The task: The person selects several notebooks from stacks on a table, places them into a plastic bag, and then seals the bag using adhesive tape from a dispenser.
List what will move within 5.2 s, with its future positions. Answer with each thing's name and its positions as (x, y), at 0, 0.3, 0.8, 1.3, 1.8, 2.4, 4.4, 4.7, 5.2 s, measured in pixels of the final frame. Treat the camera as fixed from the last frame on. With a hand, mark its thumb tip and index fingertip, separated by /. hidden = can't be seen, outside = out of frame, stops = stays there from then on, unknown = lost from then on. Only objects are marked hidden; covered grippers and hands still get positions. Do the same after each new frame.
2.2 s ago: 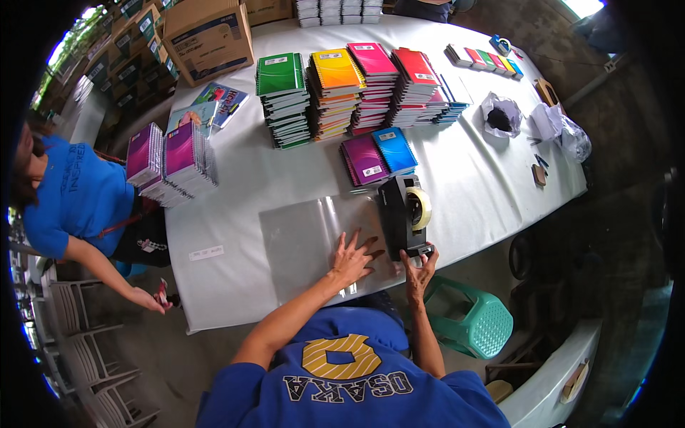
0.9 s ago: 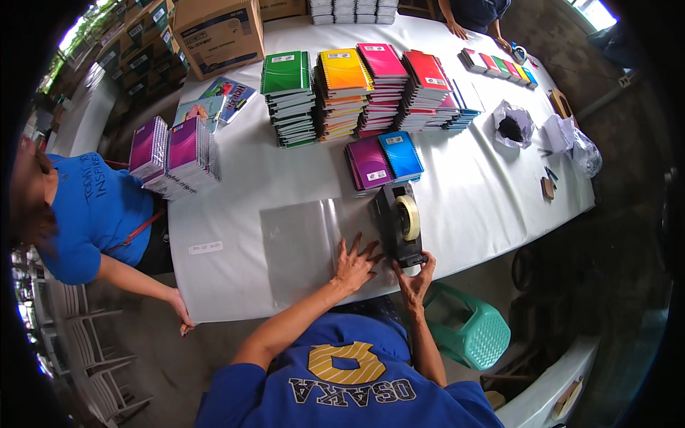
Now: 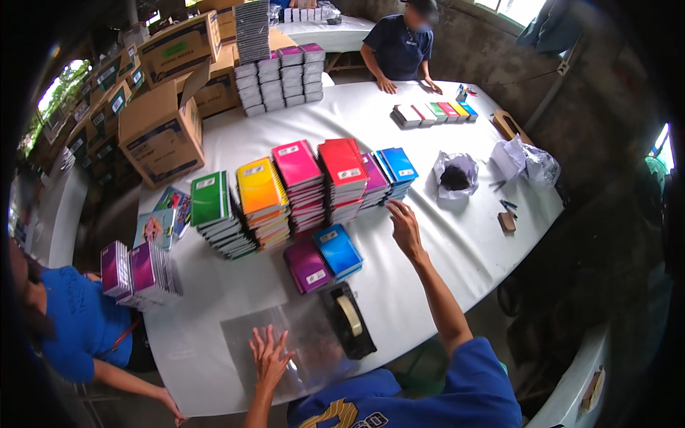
purple spiral notebook: (371, 173) (367, 180) (352, 247) (290, 286) (283, 313) (272, 276) hidden hidden hidden
blue spiral notebook: (337, 250) (337, 250) (337, 250) (337, 256) (306, 302) (272, 302) (287, 240) hidden hidden
pink spiral notebook: (296, 164) (296, 164) (296, 164) (296, 164) (296, 164) (296, 164) (268, 258) (265, 268) (245, 290)
yellow spiral notebook: (259, 185) (259, 185) (259, 185) (259, 185) (259, 185) (259, 185) (259, 185) (256, 188) (261, 282)
left hand: (294, 355)/(287, 334) (270, 344)/(264, 323) (314, 251)/(335, 247) (278, 293)/(289, 278) (271, 301)/(294, 291) (258, 299)/(272, 291) (241, 263)/(269, 250) (245, 270)/(258, 261) (238, 284)/(256, 272)
right hand: (391, 218)/(387, 204) (377, 199)/(370, 185) (375, 261)/(370, 251) (347, 268)/(356, 258) (289, 285)/(270, 281) (309, 261)/(303, 238) (290, 264)/(277, 260) (270, 213)/(259, 197) (254, 247)/(239, 259)

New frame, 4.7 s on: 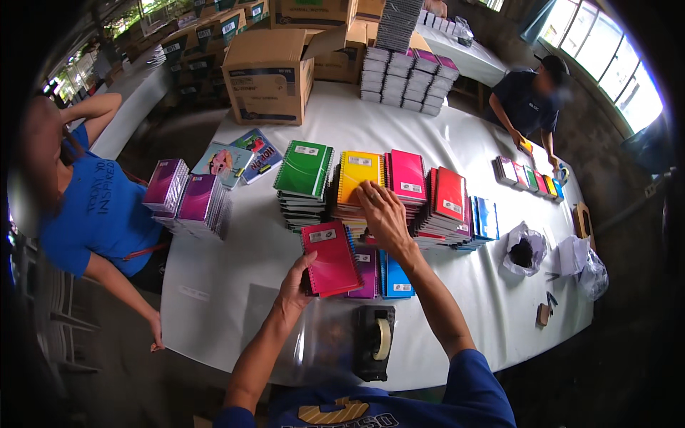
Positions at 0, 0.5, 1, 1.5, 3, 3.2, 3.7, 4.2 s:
pink spiral notebook: (331, 258) (302, 271) hidden hidden hidden hidden hidden hidden
yellow spiral notebook: (359, 178) (325, 273) (302, 264) (317, 290) (351, 305) (345, 315) (337, 322) (319, 310)
green spiral notebook: (305, 169) (305, 169) (302, 169) (302, 258) (345, 268) (327, 275) (310, 272) (285, 263)
red spiral notebook: (449, 195) (449, 195) (449, 195) (449, 195) (441, 213) (358, 273) (335, 283) (313, 274)
left hand: (311, 252)/(325, 248) (297, 263)/(319, 257) (268, 257)/(299, 251) (277, 257)/(298, 251) (320, 263)/(338, 260) (321, 273)/(337, 269) (307, 284)/(324, 278) (292, 276)/(306, 268)
right hand: (362, 209)/(359, 188) (337, 239)/(318, 244) (317, 209)/(302, 187) (311, 211)/(309, 187) (447, 225)/(449, 225) (371, 280)/(382, 276) (350, 282)/(359, 260) (367, 290)/(352, 268)

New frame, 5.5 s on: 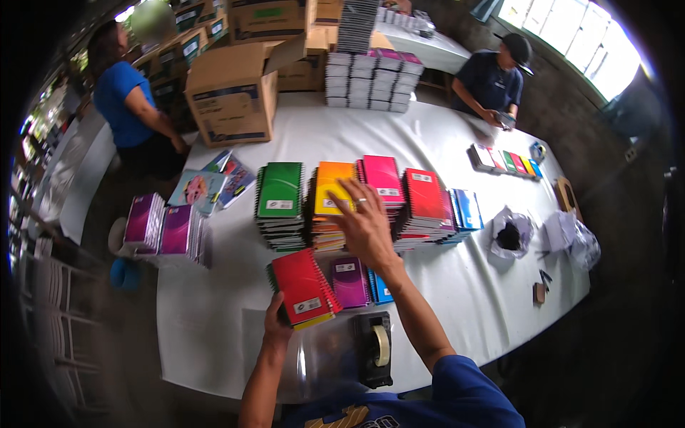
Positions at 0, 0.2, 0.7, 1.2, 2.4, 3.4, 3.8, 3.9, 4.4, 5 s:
yellow spiral notebook: (315, 321) (317, 324) (350, 312) (339, 319) hidden hidden hidden hidden hidden hidden
green spiral notebook: hidden hidden hidden hidden hidden hidden hidden (303, 343) (340, 323) (320, 314)
red spiral notebook: (301, 287) (303, 289) (342, 274) (334, 281) (395, 332) hidden hidden hidden hidden (352, 307)
red spiral notebook: (424, 194) (426, 194) (423, 213) (424, 203) stops
blue spiral notebook: (467, 210) (467, 210) (467, 210) (473, 208) (373, 330) (306, 371) (315, 361) (332, 355) (376, 336) (445, 331)
left hand: (278, 292)/(294, 281) (279, 294)/(296, 282) (312, 279)/(328, 272) (302, 286)/(321, 277) (340, 314)/(350, 302) (308, 371)/(282, 317) (297, 356)/(309, 332) (306, 348)/(320, 329) (347, 327)/(355, 313) (318, 308)/(330, 298)
right hand: (336, 217)/(335, 191) (422, 193)/(441, 182) (435, 218)/(435, 221) (456, 197)/(462, 197) (366, 316)/(347, 318) (307, 370)/(312, 338) (312, 364)/(337, 332) (330, 353)/(354, 332) (388, 320)/(398, 321) (395, 289)/(411, 288)

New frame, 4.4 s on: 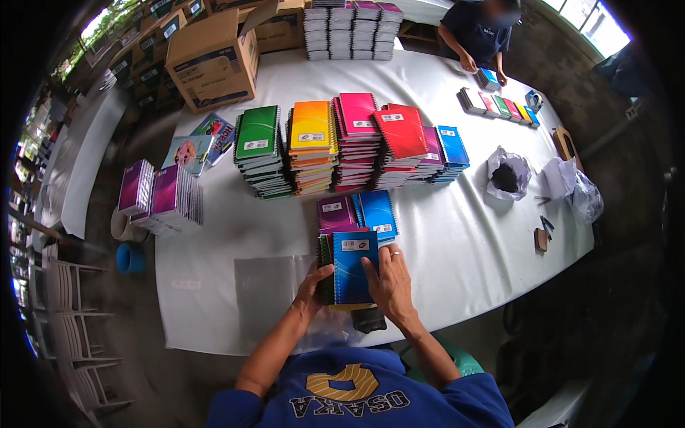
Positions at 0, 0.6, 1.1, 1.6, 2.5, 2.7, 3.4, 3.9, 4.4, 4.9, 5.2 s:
green spiral notebook: (325, 262) (306, 256) (327, 259) (300, 291) (266, 307) (263, 309) hidden hidden hidden hidden hidden
red spiral notebook: hidden (335, 245) (338, 255) (333, 290) (289, 297) (287, 302) hidden hidden hidden hidden hidden
blue spiral notebook: (355, 266) (428, 257) (428, 257) (412, 256) (279, 352) (276, 352) (272, 342) (280, 314) (289, 307) (291, 314) (290, 315)
blue spiral notebook: (376, 214) (380, 215) (370, 282) (322, 335) (259, 371) (249, 370) hidden hidden hidden hidden hidden
left hand: (331, 265)/(341, 252) (303, 249)/(316, 240) (308, 261)/(339, 257) (297, 303)/(325, 299) (279, 328)/(299, 318) (269, 323)/(290, 313) (245, 328)/(279, 305) (276, 324)/(254, 271) (280, 313)/(264, 266) (284, 315)/(272, 280) (284, 316)/(269, 283)
right hand: (372, 254)/(384, 255) (386, 229)/(402, 228) (369, 235)/(348, 225) (410, 261)/(433, 255) (291, 345)/(284, 329) (288, 347)/(301, 314) (273, 327)/(245, 296) (282, 324)/(287, 280) (289, 314)/(301, 273) (296, 315)/(299, 284) (297, 316)/(297, 288)

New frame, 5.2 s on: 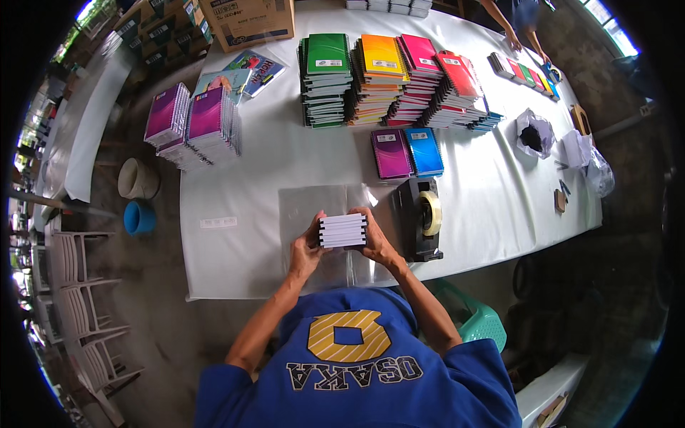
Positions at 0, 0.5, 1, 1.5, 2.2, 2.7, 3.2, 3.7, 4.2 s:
blue spiral notebook: (344, 246) (345, 227) (345, 230) (346, 231) (346, 231) (346, 231) (346, 231) (346, 228) (344, 233)
left hand: (332, 250)/(319, 214) (334, 227)/(331, 219) (335, 231)/(332, 221) (313, 234)/(309, 214) (314, 243)/(313, 223) unknown
right hand: (349, 248)/(352, 217) (348, 229)/(353, 218) (351, 235)/(362, 221) (384, 247)/(395, 235) (400, 243)/(412, 240) (404, 244)/(408, 240) (388, 237)/(391, 237) (349, 253)/(350, 249) (329, 193)/(339, 198)

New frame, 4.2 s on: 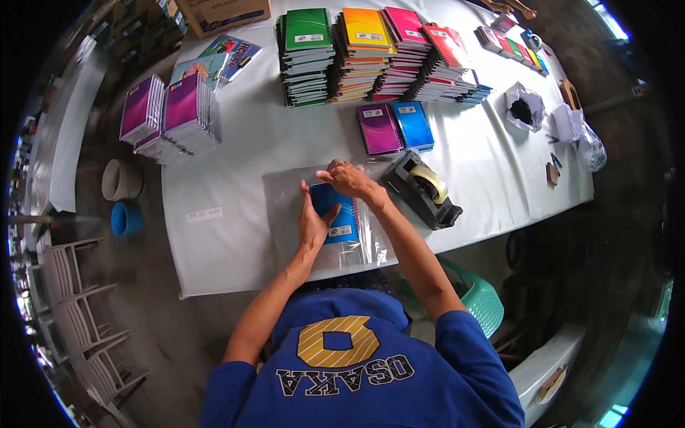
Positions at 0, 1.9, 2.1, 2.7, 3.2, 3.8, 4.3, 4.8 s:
left hand: (338, 205)/(302, 181) (336, 211)/(309, 187) (331, 206)/(307, 184) (328, 209)/(307, 190) (300, 241)/(295, 223) (331, 268)/(332, 244) (324, 217)/(348, 209) (328, 218)/(346, 210)
right hand: (317, 173)/(328, 177) (360, 254)/(348, 231) (355, 256)/(340, 237) (350, 249)/(338, 235) (355, 241)/(339, 232) (326, 238)/(328, 230) (333, 236)/(332, 231) (367, 238)/(347, 225)

